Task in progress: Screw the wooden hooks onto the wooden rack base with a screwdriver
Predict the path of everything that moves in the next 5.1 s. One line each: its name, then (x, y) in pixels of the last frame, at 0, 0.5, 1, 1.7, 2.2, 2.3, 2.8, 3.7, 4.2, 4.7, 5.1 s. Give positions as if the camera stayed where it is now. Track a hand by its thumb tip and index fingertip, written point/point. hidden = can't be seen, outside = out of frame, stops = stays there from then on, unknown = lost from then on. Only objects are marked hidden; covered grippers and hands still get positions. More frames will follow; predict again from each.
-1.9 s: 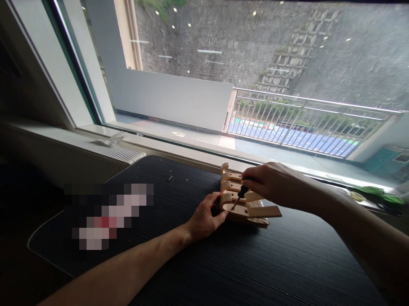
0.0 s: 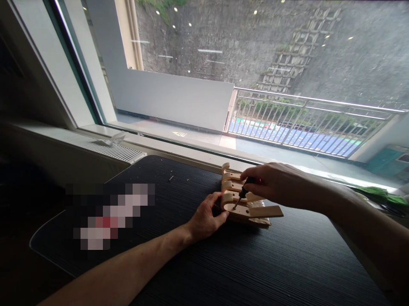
right hand: (246, 184)/(243, 187) (243, 182)/(236, 179) (242, 182)/(237, 174) (246, 180)/(239, 172) (245, 180)/(238, 172) (245, 180)/(238, 172) (247, 181)/(237, 168) (245, 183)/(237, 169) (248, 180)/(238, 168) (247, 179)/(239, 170) (248, 180)/(239, 171)

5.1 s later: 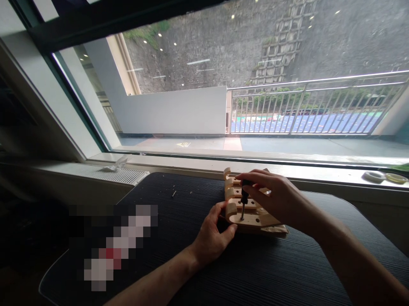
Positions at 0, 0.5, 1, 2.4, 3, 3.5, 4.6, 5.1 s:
right hand: (246, 187)/(235, 178) (246, 187)/(233, 177) (249, 186)/(236, 177) (254, 187)/(239, 180) (251, 186)/(240, 182) (252, 187)/(241, 185) (247, 184)/(238, 178) (249, 185)/(237, 179)

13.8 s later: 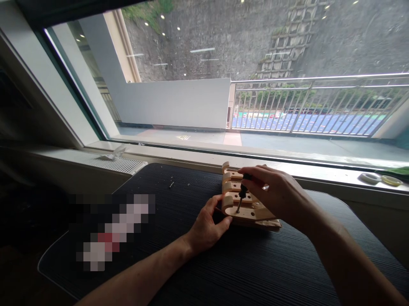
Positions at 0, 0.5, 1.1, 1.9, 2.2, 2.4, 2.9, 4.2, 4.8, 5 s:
right hand: (245, 180)/(237, 172) (247, 181)/(235, 172) (242, 186)/(231, 179) (246, 182)/(237, 177) (247, 180)/(240, 177) (245, 180)/(241, 179) (244, 181)/(240, 179) (247, 181)/(233, 173) stops

